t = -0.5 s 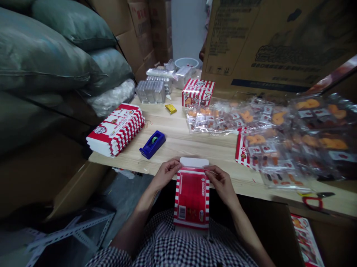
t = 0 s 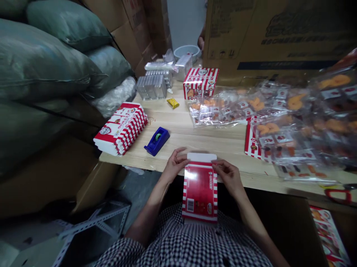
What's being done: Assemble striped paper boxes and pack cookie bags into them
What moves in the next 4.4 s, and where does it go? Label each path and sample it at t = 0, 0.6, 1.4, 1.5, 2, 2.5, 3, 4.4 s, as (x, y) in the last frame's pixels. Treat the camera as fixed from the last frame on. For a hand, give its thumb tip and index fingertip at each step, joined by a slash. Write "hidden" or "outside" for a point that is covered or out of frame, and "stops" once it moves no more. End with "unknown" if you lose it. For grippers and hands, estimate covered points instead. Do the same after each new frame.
left hand: (190, 162)/(186, 150) (192, 161)/(195, 155) (193, 161)/(197, 157) (193, 162)/(196, 159) (195, 165)/(197, 162) (198, 160)/(200, 159) (198, 163)/(201, 163) (194, 164)/(192, 163)
right hand: (213, 166)/(212, 163) (212, 164)/(209, 156) (208, 161)/(203, 157) (209, 163)/(203, 159) (210, 167)/(206, 164) (212, 161)/(208, 160) (215, 167)/(208, 164) (220, 171)/(215, 165)

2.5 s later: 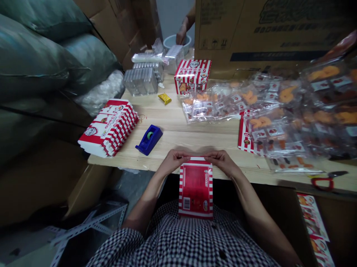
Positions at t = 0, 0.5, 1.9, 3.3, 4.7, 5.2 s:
left hand: (192, 158)/(194, 157) (191, 162)/(195, 161) (187, 164)/(185, 162) (196, 183)/(201, 177) (197, 180)/(200, 175) (196, 180)/(198, 172)
right hand: (205, 159)/(202, 157) (208, 165)/(202, 161) (214, 169)/(209, 163) (201, 183)/(199, 175) (200, 178)/(200, 174) (201, 178)/(200, 172)

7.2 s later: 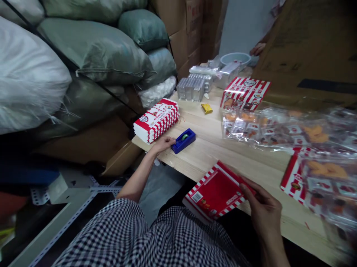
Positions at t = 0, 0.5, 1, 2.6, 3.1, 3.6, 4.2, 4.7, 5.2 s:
red and white striped paper box: (218, 191) (220, 191) (236, 194) (245, 183) (232, 180) (235, 171) (231, 171) stops
clear plastic cookie bag: (245, 125) (245, 125) (245, 125) (245, 125) (245, 125) (245, 125) (253, 123) (222, 166) (182, 153)
left hand: (178, 143)/(175, 145) (171, 144)/(172, 146) (171, 149)/(169, 151) (240, 175)/(224, 175) (223, 166)/(222, 164) (237, 145)/(234, 129) (236, 125)/(243, 122) (209, 172)/(211, 164) (176, 160)/(171, 150)
right hand: (243, 186)/(245, 179) (250, 189)/(254, 180) (269, 199)/(275, 189) (272, 197)/(268, 179) (267, 190)/(266, 180) (258, 186)/(272, 180) (280, 196)/(278, 187) (250, 182)/(254, 168) (224, 182)/(227, 153)

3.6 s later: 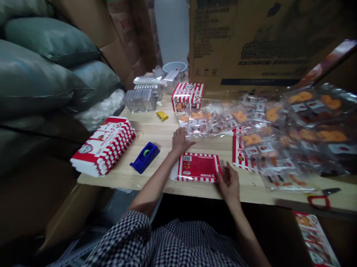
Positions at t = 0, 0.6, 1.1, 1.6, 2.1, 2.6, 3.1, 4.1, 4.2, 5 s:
red and white striped paper box: (197, 168) (194, 170) (194, 170) (194, 167) (197, 177) (198, 179) (199, 181) (198, 181) (198, 181) (194, 182)
clear plastic cookie bag: (197, 122) (198, 122) (182, 170) (143, 173) (155, 182) (157, 179) (160, 179) (161, 184) (161, 185) (157, 185)
left hand: (194, 144)/(187, 130) (185, 128)/(190, 124) (170, 184)/(173, 172) (136, 185)/(128, 175) (142, 187)/(142, 174) (148, 180)/(145, 164) (148, 177)/(143, 163) (151, 183)/(147, 176) (151, 185)/(148, 177) (147, 187)/(143, 181)
right hand: (217, 173)/(224, 163) (229, 176)/(227, 169) (204, 177)/(206, 162) (192, 182)/(187, 154) (196, 191)/(185, 164) (198, 193)/(185, 168) (198, 195)/(185, 172) (196, 197)/(185, 174) (196, 197)/(185, 174) (190, 198)/(181, 175)

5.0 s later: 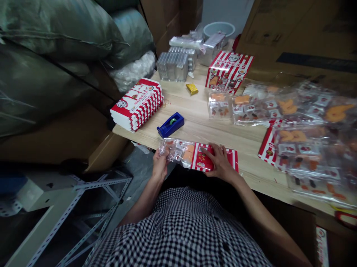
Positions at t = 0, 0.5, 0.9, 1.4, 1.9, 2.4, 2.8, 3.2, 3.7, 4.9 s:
red and white striped paper box: (214, 159) (214, 160) (212, 160) (210, 160) (225, 146) (240, 150) (238, 148) (238, 147) (236, 146) (212, 186)
clear plastic cookie bag: (178, 152) (178, 154) (185, 155) (197, 153) (215, 152) (240, 149) (239, 145) (238, 144) (236, 143) hidden
left hand: (170, 150)/(167, 145) (171, 156)/(170, 153) (181, 159)/(178, 152) (191, 155)/(193, 147) (223, 154)/(220, 130) (235, 156)/(233, 129) (228, 137)/(232, 133) (232, 143)/(231, 129) (225, 134)/(228, 133) (209, 158)/(215, 150)
right hand: (206, 171)/(202, 150) (207, 172)/(202, 150) (205, 172)/(201, 150) (202, 171)/(201, 149) (212, 156)/(245, 140) (273, 161)/(263, 143) (265, 149)/(254, 153) (257, 147)/(253, 151) (256, 143)/(251, 146) (232, 163)/(231, 158)

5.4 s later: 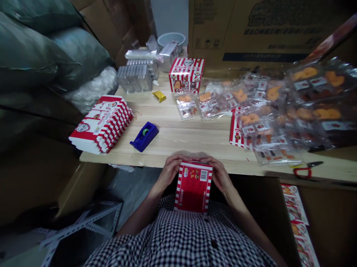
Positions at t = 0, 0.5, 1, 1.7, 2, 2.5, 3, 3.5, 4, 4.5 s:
left hand: (182, 160)/(187, 161) (188, 163)/(192, 159) (191, 160)/(196, 156) (192, 161)/(192, 162) (188, 161)/(194, 162) (182, 165)/(187, 160) (184, 167)/(187, 160) (185, 166)/(188, 159) (183, 164)/(185, 163) (181, 163)/(182, 162)
right hand: (209, 163)/(203, 162) (203, 164)/(201, 162) (202, 162)/(198, 158) (202, 162)/(198, 161) (204, 168)/(196, 159) (205, 168)/(198, 161) (204, 168)/(197, 161) (193, 167)/(186, 160) (200, 168)/(194, 163) (197, 165)/(193, 161)

